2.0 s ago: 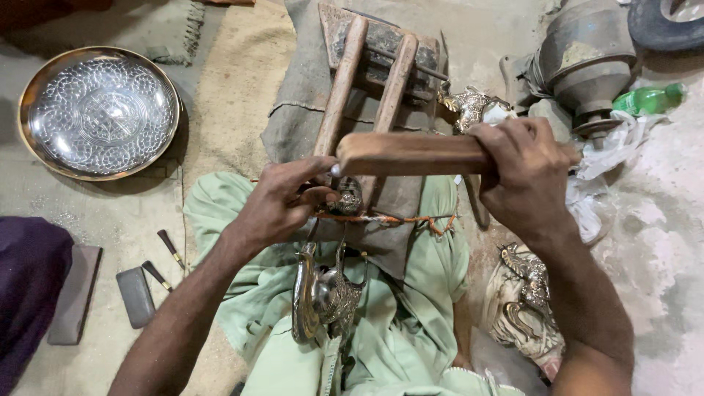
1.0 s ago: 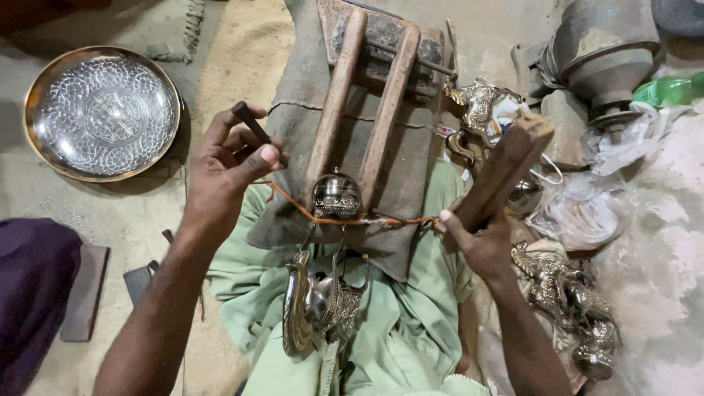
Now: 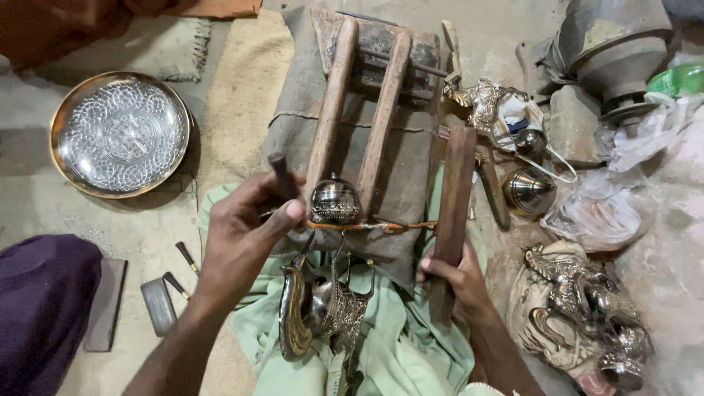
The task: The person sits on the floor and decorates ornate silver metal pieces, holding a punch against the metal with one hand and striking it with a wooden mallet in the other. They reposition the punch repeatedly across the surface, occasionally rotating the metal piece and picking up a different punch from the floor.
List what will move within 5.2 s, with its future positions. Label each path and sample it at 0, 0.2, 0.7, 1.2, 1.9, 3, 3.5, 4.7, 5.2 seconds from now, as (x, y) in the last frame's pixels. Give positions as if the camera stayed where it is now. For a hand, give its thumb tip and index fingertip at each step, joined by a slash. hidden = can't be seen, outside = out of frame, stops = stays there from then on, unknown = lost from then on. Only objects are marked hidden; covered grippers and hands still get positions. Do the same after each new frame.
wooden mallet stick: (452, 220) (410, 261) (399, 292) (416, 280) (471, 216) (463, 217) (462, 225) (419, 153) (407, 115)
dark metal punch with yellow band: (287, 185) (270, 253) (196, 282) (236, 254) (173, 287) (170, 294) (166, 283) hidden (324, 189)
ornate silver camel figurine on domed base: (328, 293) (327, 293) (312, 315) (328, 287) (339, 279) stops
left hand: (298, 209)/(299, 187) (285, 270)/(281, 246) (241, 278)/(228, 260) (263, 244)/(257, 239) (172, 279)/(175, 272) (193, 281)/(180, 287) (194, 272)/(184, 274) (332, 201)/(308, 182) (333, 200)/(319, 173)
right hand: (422, 263)/(430, 247) (395, 303)/(389, 273) (382, 350)/(374, 317) (391, 334)/(384, 291) (446, 233)/(454, 224) (441, 237)/(448, 231) (440, 240)/(448, 231) (456, 152)/(442, 123) (463, 123)/(459, 86)

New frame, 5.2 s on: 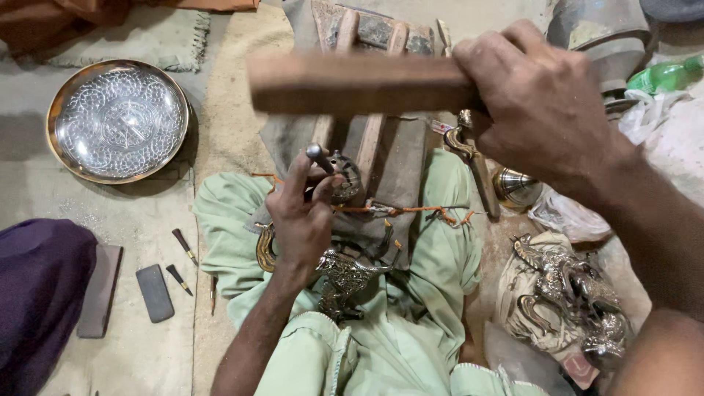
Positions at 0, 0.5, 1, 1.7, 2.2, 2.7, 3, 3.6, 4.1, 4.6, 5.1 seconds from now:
wooden mallet stick: (412, 84) (474, 103) (481, 115) (462, 153) (473, 174) (476, 123) (454, 81) (472, 95) (403, 68) (474, 109) (537, 173)
dark metal punch with yellow band: (324, 163) (337, 163) (336, 164) (385, 167) (391, 174) (354, 154) (337, 161) (314, 185) (317, 166) (343, 144) (391, 181)
left hand: (333, 175)/(320, 145) (338, 176)/(333, 141) (339, 179)/(334, 142) (362, 178)/(397, 153) (356, 179)/(401, 160) (331, 183)/(360, 136) (333, 179)/(335, 142) (335, 182)/(316, 170) (334, 175)/(314, 156) (339, 166)/(348, 125) (372, 197)/(409, 175)
right hand: (467, 92)/(466, 51) (479, 106)/(483, 79) (489, 104)/(486, 83) (468, 184)/(479, 156) (475, 176)/(503, 155) (492, 120)/(494, 94) (478, 92)/(473, 61) (457, 99)/(446, 68) (475, 62)/(434, 31) (517, 127)/(501, 83) (491, 175)/(515, 156)

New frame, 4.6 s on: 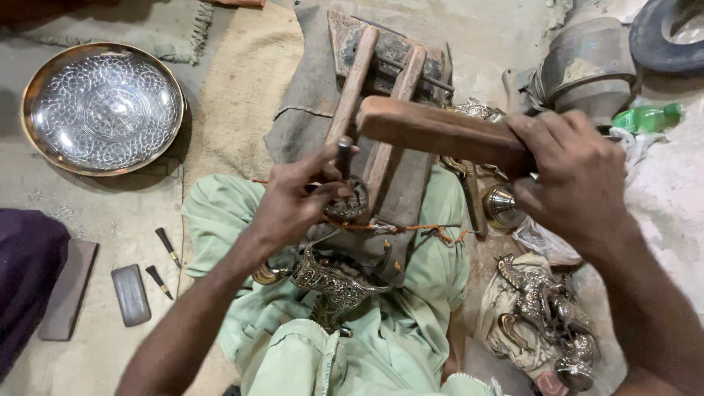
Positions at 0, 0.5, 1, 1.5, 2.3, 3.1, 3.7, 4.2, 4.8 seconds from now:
wooden mallet stick: (479, 141) (531, 206) (477, 188) (473, 135) (436, 76) (460, 65) (460, 124) (497, 150) (462, 75)
dark metal punch with yellow band: (344, 163) (391, 206) (377, 195) (345, 173) (316, 181) (322, 168) (365, 174) (371, 189) (342, 174)
left hand: (338, 185)/(351, 145) (370, 220)/(409, 201) (343, 196)/(392, 185) (328, 192)/(347, 157) (325, 188)/(310, 176) (335, 189)/(323, 158) (343, 187)/(370, 157) (345, 201)/(386, 175) (336, 190)/(343, 161)
right hand: (518, 162)/(508, 119) (486, 204)/(510, 188) (490, 190)/(502, 168) (494, 140)/(486, 103) (428, 88)/(390, 62) (470, 77)/(435, 46) (494, 128)/(477, 98) (503, 138)/(516, 122) (491, 111)/(489, 69)

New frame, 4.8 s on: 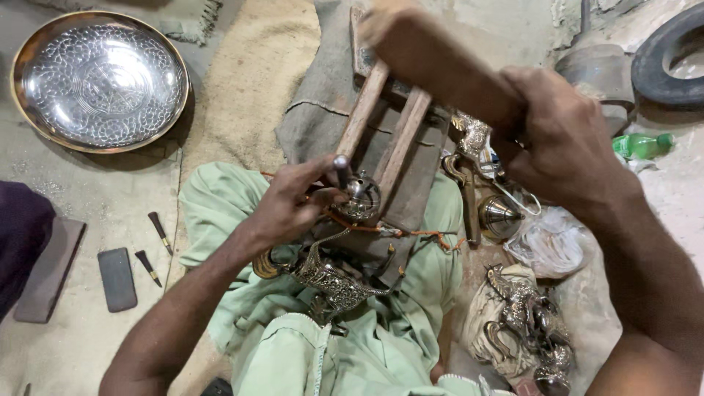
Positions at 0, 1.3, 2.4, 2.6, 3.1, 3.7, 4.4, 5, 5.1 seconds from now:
wooden mallet stick: (479, 88) (402, 197) (370, 287) (380, 289) (385, 290) (398, 256) (437, 155) (439, 182) (437, 196)
dark metal punch with yellow band: (344, 178) (200, 199) (215, 291) (238, 328) (272, 366) (311, 201) (338, 198) (353, 186) (369, 197)
ornate silver camel figurine on domed base: (333, 273) (333, 273) (318, 300) (322, 301) (321, 302) (320, 308) stops
left hand: (337, 193)/(347, 165) (223, 205)/(195, 189) (235, 305)/(214, 279) (268, 334)/(243, 313) (304, 369)/(285, 349) (327, 230)/(313, 194) (338, 218)/(338, 176) (345, 214)/(356, 163) (355, 218)/(378, 178)
right hand: (505, 128)/(507, 85) (422, 246)/(419, 215) (365, 346)/(355, 295) (372, 338)/(364, 302) (384, 334)/(375, 313) (389, 308)/(401, 273) (471, 187)/(461, 145) (467, 215)/(464, 180) (445, 231)/(452, 200)

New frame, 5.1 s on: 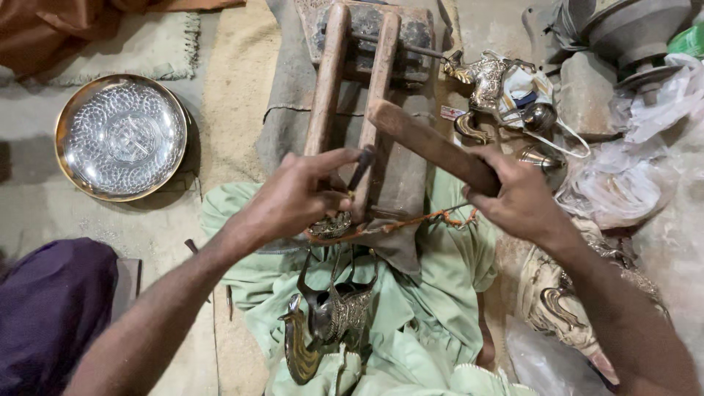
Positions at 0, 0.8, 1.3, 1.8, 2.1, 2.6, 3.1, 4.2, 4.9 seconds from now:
wooden mallet stick: (445, 154) (462, 190) (459, 136) (452, 147) (439, 152) (401, 108) (399, 79) (461, 163) (390, 103)
dark metal punch with yellow band: (359, 174) (379, 189) (357, 178) (319, 202) (312, 199) (301, 194) (310, 183) (361, 189) (303, 193)
left hand: (347, 200)/(365, 151) (357, 211)/(389, 171) (343, 203)/(356, 159) (327, 219)/(324, 188) (325, 223)/(314, 203) (316, 209)/(292, 179) (320, 210)/(300, 168) (332, 202)/(373, 168) (316, 216)/(296, 180)
right hand: (462, 192)/(464, 155) (452, 227)/(468, 201) (476, 192)/(472, 150) (480, 156)/(461, 118) (475, 156)/(453, 114) (461, 128)/(437, 70) (482, 113)/(444, 64) (470, 177)/(477, 154) (467, 108)/(430, 61)

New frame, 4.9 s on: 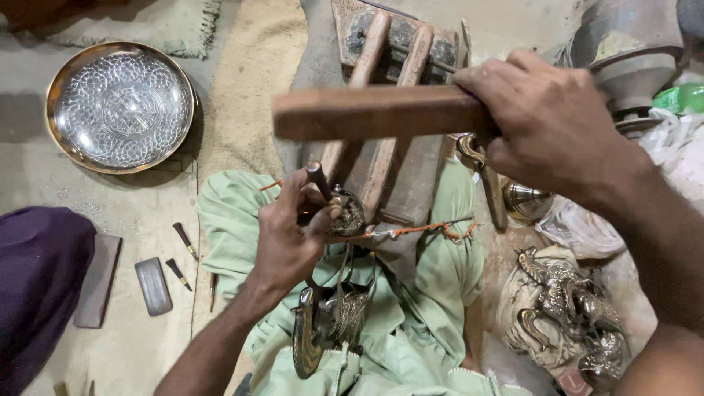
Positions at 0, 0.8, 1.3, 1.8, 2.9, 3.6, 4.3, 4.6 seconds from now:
wooden mallet stick: (424, 111) (400, 75) (416, 84) (442, 154) (452, 105) (384, 97) (350, 73) (369, 74)
dark metal punch with yellow band: (322, 187) (311, 181) (315, 179) (370, 187) (338, 175) (300, 207) (297, 182) (301, 181)
left hand: (331, 211)/(318, 173) (331, 201)/(309, 170) (330, 203)/(309, 170) (342, 204)/(379, 172) (334, 207)/(339, 159) (324, 217)/(303, 200) (319, 203)/(299, 173) (320, 204)/(301, 174)
right hand: (496, 126)/(468, 78) (471, 109)/(438, 53) (468, 100)/(435, 60) (481, 179)/(471, 143) (489, 128)/(479, 90) (424, 94)/(388, 57) (432, 87)/(397, 42) (435, 84)/(399, 54)

